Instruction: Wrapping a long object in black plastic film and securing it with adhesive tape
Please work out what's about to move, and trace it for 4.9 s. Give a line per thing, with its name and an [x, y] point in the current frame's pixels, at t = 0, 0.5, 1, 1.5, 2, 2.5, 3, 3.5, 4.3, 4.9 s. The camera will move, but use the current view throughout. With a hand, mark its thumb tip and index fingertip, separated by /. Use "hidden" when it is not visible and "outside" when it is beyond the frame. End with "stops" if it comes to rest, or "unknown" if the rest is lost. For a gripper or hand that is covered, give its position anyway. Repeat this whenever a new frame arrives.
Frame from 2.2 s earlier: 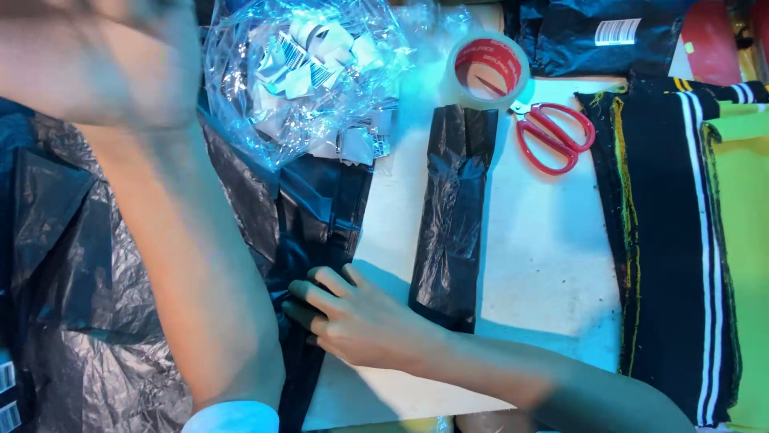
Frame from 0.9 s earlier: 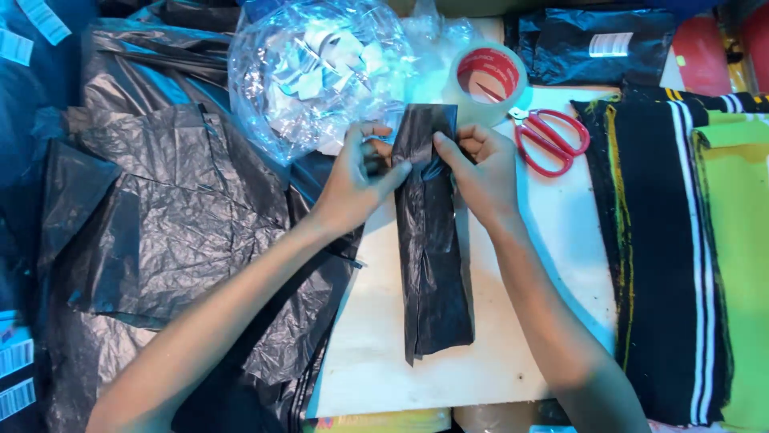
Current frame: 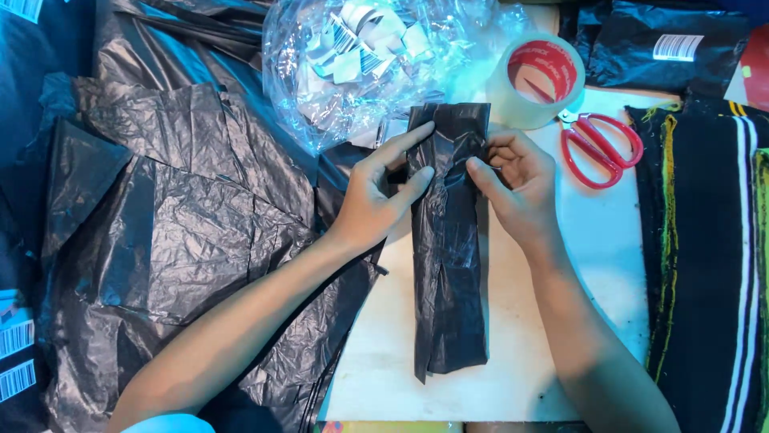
long package wrapped in black plastic film: [449, 241] [454, 251] [450, 243] [448, 249] [450, 248] [447, 247] [446, 252] [449, 251] [447, 251] [444, 259]
left hand: [427, 167]/[432, 122] [438, 184]/[431, 114] [428, 168]/[446, 152] [427, 173]/[445, 151] [435, 175]/[449, 143] [428, 171]/[441, 150] [419, 160]/[425, 136] [440, 189]/[446, 164] [438, 196]/[447, 176] [439, 194]/[442, 159]
right hand: [472, 158]/[474, 148] [498, 146]/[490, 136] [480, 154]/[490, 149] [487, 147]/[508, 134] [488, 144]/[485, 140] [464, 158]/[484, 133] [450, 179]/[431, 175] [466, 154]/[474, 144] [471, 140]/[474, 128] [464, 163]/[435, 167]

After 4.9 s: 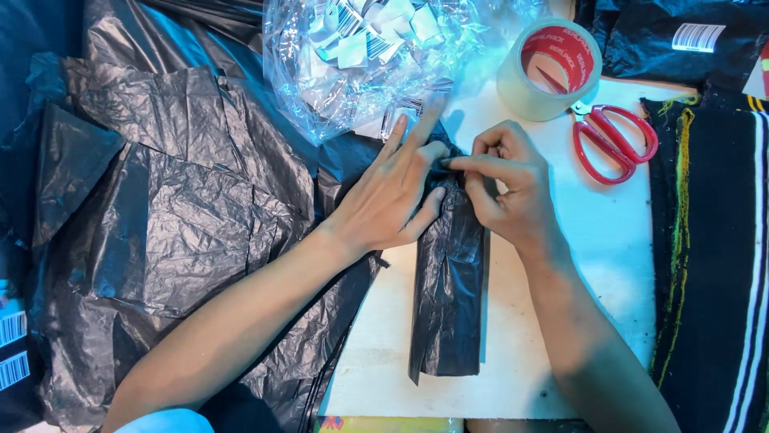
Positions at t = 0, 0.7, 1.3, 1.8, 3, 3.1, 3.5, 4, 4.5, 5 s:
long package wrapped in black plastic film: [451, 255] [451, 260] [450, 261] [450, 260] [450, 268] [449, 268] [449, 268] [448, 270] [449, 272] [453, 229]
left hand: [448, 187]/[451, 150] [446, 190]/[438, 162] [444, 191]/[436, 174] [444, 191]/[430, 183] [458, 201]/[446, 172] [458, 203]/[440, 175] [456, 203]/[436, 179] [460, 205]/[442, 181] [461, 206]/[455, 151] [457, 188]/[448, 135]
right hand: [474, 155]/[443, 158] [495, 169]/[469, 182] [456, 142]/[460, 157] [443, 129]/[437, 124] [474, 172]/[463, 179] [481, 177]/[465, 176] [473, 177]/[468, 168] [472, 188]/[479, 174] [480, 185]/[481, 172] [493, 147]/[486, 128]

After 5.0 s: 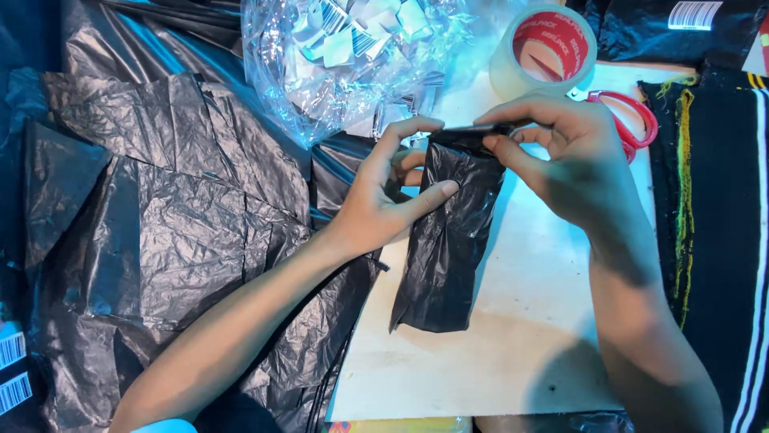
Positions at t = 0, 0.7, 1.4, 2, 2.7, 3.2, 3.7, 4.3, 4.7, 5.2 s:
long package wrapped in black plastic film: [449, 229] [440, 238] [435, 253] [463, 248] [474, 234] [461, 245] [453, 245] [457, 255] [447, 270] [446, 277]
left hand: [452, 186]/[440, 132] [439, 166]/[436, 143] [432, 173]/[434, 145] [443, 182]/[437, 133] [446, 188]/[453, 168] [439, 175]/[455, 166] [439, 189]/[449, 145] [451, 199]/[463, 152] [433, 165]/[437, 152] [437, 168]/[440, 147]
right hand: [486, 143]/[478, 123] [467, 163]/[456, 148] [464, 173]/[452, 174] [419, 238]/[473, 158] [459, 180]/[471, 186] [507, 160]/[507, 144] [495, 162]/[496, 146] [489, 163]/[485, 170] [469, 179]/[468, 190] [458, 194]/[465, 204]

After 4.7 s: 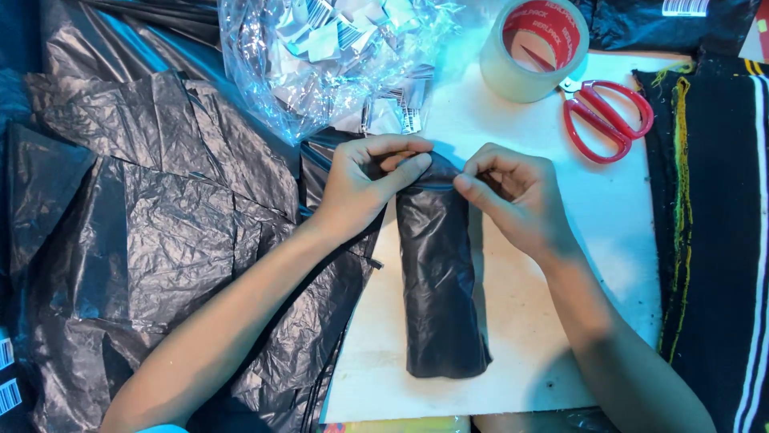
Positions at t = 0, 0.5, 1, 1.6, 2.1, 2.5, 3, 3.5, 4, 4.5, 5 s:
long package wrapped in black plastic film: [440, 267] [439, 274] [437, 259] [449, 206] [450, 205] [446, 204] [442, 203] [438, 212] [432, 207] [433, 195] [429, 252]
left hand: [424, 160]/[428, 147] [428, 163]/[431, 141] [418, 152]/[414, 135] [370, 121]/[366, 106] [374, 125]/[371, 108] [379, 128]/[374, 97] [380, 128]/[378, 92] [384, 144]/[394, 130] [379, 131]/[388, 130] [420, 172]/[412, 148] [446, 177]/[447, 165]
right hand: [460, 173]/[460, 185] [450, 189]/[457, 199] [436, 286]/[470, 253] [480, 293]/[466, 239] [480, 285]/[491, 291] [484, 283]/[488, 286] [469, 277]/[497, 279] [468, 277]/[494, 280] [473, 264]/[485, 267] [451, 267]/[466, 275] [488, 176]/[494, 155]

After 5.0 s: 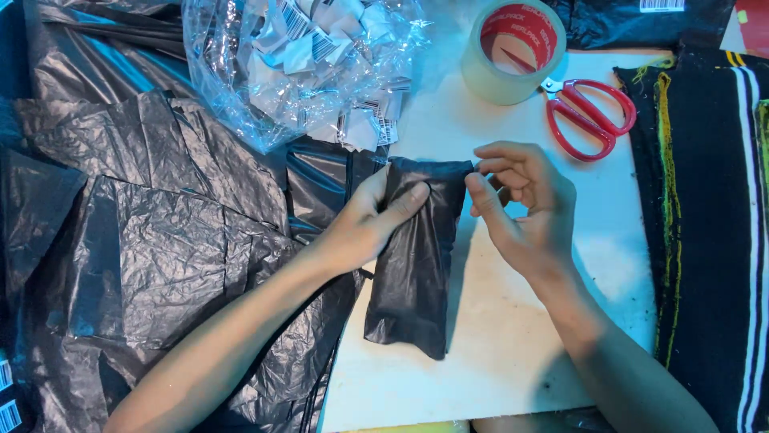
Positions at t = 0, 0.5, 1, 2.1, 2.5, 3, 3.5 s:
long package wrapped in black plastic film: [417, 255] [415, 256] [402, 315] stops
left hand: [429, 180]/[432, 168] [426, 189]/[438, 173] [447, 302]/[422, 291] [451, 288]/[443, 280] [450, 286]/[462, 269] stops
right hand: [471, 177]/[477, 155] [479, 162]/[475, 178] [451, 228]/[439, 237] [443, 209]/[440, 227] [434, 233]/[440, 234] [437, 230]/[456, 269] [448, 211]/[455, 246]

